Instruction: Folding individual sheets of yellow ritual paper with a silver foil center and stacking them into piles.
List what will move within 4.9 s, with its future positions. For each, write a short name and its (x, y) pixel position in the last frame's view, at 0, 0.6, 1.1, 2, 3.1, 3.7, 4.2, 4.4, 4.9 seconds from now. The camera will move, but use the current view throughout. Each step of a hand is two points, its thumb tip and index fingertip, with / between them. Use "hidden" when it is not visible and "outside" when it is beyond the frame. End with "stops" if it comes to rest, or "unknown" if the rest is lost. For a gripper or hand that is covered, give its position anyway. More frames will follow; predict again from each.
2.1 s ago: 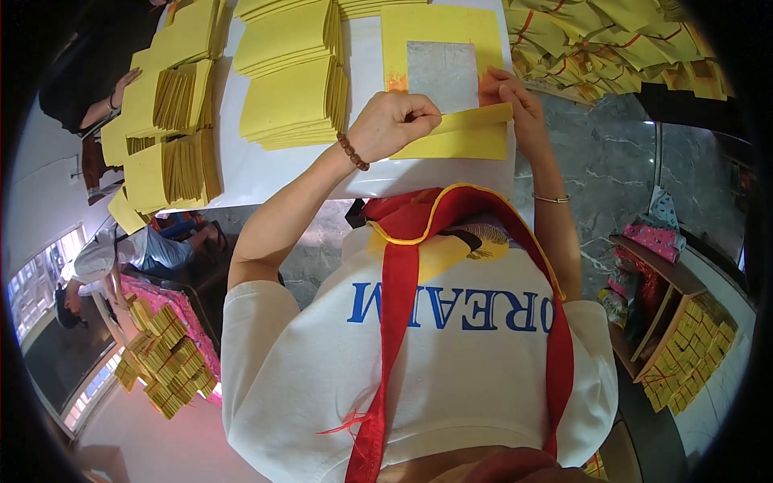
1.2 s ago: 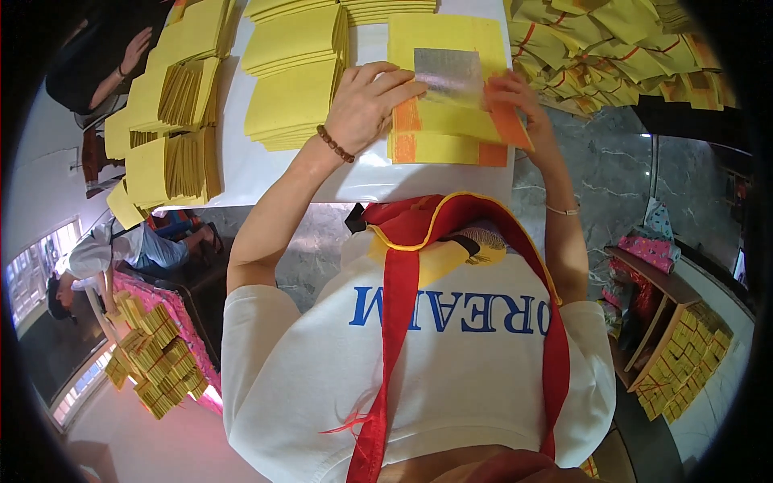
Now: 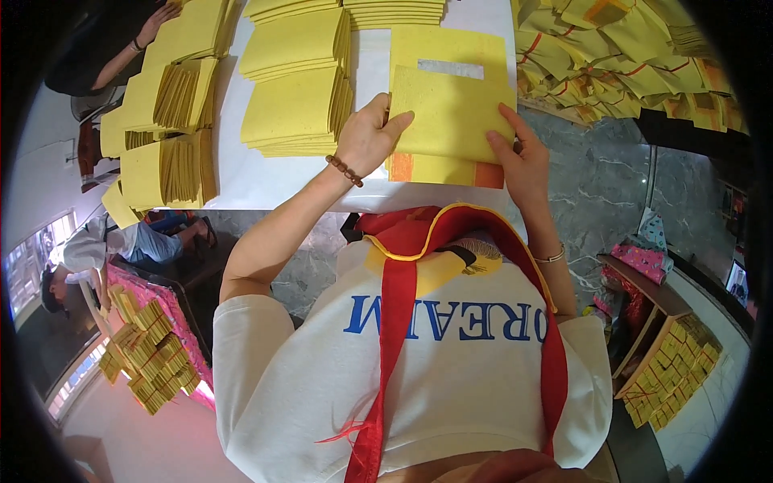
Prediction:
yellow paper sheet with silver foil: (449, 114) (449, 115) (452, 118) (445, 111) (302, 97) (306, 104) (289, 102) stops
left hand: (408, 116)/(385, 125) (408, 113)/(395, 113) (469, 148)/(467, 105) (423, 142)/(428, 101) (275, 121)/(284, 94) (289, 138)/(294, 100) (403, 171)/(418, 132) (436, 182)/(447, 156) (440, 159)/(435, 154)
right hand: (489, 134)/(498, 108) (488, 132)/(498, 108) (488, 135)/(497, 111) (424, 142)/(432, 91) (534, 96)/(531, 78) (511, 116)/(509, 99) (487, 132)/(485, 118) (492, 133)/(488, 123) (498, 124)/(489, 117)

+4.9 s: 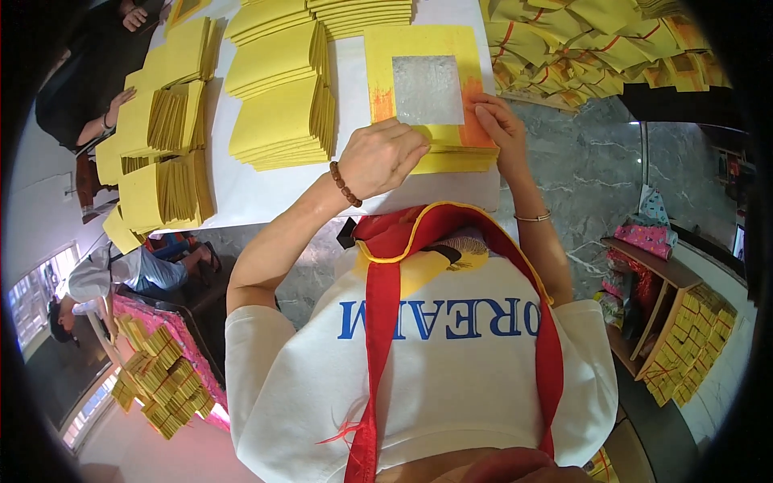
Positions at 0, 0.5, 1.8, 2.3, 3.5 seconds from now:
yellow paper sheet with silver foil: (428, 94) (429, 94) (427, 137) (426, 110) (421, 108)
left hand: (424, 151)/(418, 147) (417, 141)/(415, 143) (378, 174)/(395, 154) (384, 121)/(384, 118) (443, 139)/(439, 97)
right hand: (478, 112)/(470, 108) (482, 109)/(470, 106) (470, 175)/(464, 157) (466, 136)/(467, 106) (444, 125)/(448, 81)

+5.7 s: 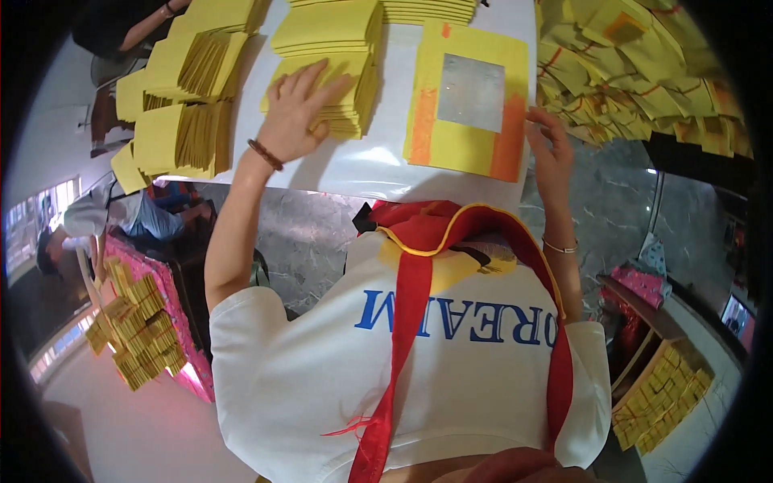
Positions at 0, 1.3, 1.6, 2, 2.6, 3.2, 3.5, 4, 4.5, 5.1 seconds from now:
left hand: (323, 113)/(348, 76) (445, 129)/(441, 133) (442, 120)/(440, 126) (416, 126)/(448, 102) (423, 110)/(416, 114) (423, 102)/(412, 86) (426, 101)/(410, 74) (482, 144)/(489, 107) (465, 128)/(478, 87) (432, 114)/(451, 85)
right hand: (533, 126)/(534, 111) (532, 122)/(512, 123) (525, 131)/(512, 125) (512, 140)/(514, 127) (512, 141)/(511, 127) (507, 126)/(508, 120) (507, 125)/(508, 120) (502, 128)/(511, 112) (476, 139)/(493, 104) (559, 117)/(564, 96)

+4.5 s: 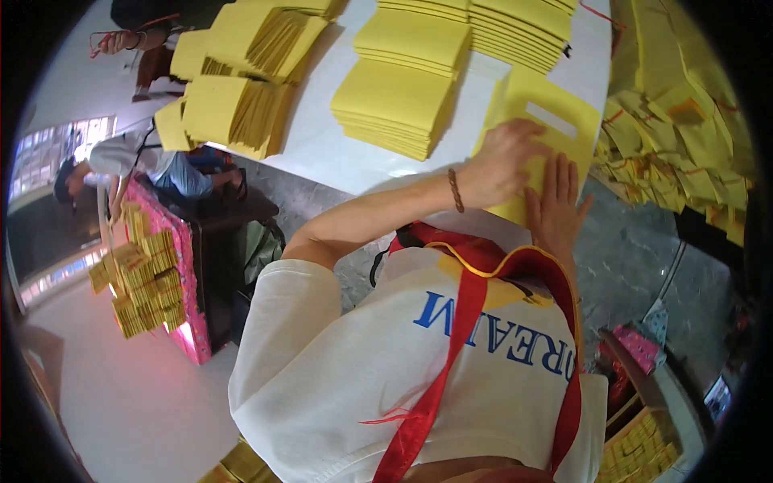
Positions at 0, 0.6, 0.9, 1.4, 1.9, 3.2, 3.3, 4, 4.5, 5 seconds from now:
yellow paper sheet with silver foil: (535, 157) (543, 162) (395, 91) (401, 101) (399, 109) hidden hidden hidden hidden hidden
stack of folded yellow paper: (391, 109) (391, 109) (391, 109) (399, 112) (399, 115) (384, 139) (381, 132) (480, 107) (522, 119) (524, 114)
left hand: (524, 179)/(547, 145) (499, 160)/(524, 138) (368, 103)/(388, 80) (377, 110)/(365, 75) (369, 99)/(371, 100) (360, 162)/(338, 95) (347, 147)/(331, 83) (379, 72)/(385, 27) (452, 77)/(444, 33) (472, 79)/(441, 38)
right hand: (529, 188)/(551, 158) (610, 192)/(619, 171) (471, 141)/(482, 111) (422, 118)/(444, 105) (423, 129)/(446, 109) (394, 171)/(440, 114) (396, 158)/(438, 106) (513, 128)/(472, 103) (536, 122)/(497, 97) (539, 121)/(502, 98)

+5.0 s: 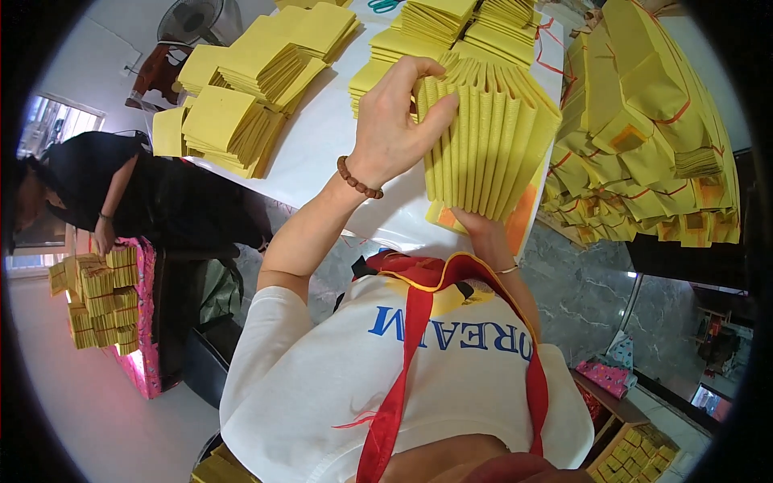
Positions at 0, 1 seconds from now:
stack of folded yellow paper: (487, 140) (459, 122)
left hand: (454, 104)/(435, 75) (462, 114)/(399, 57)

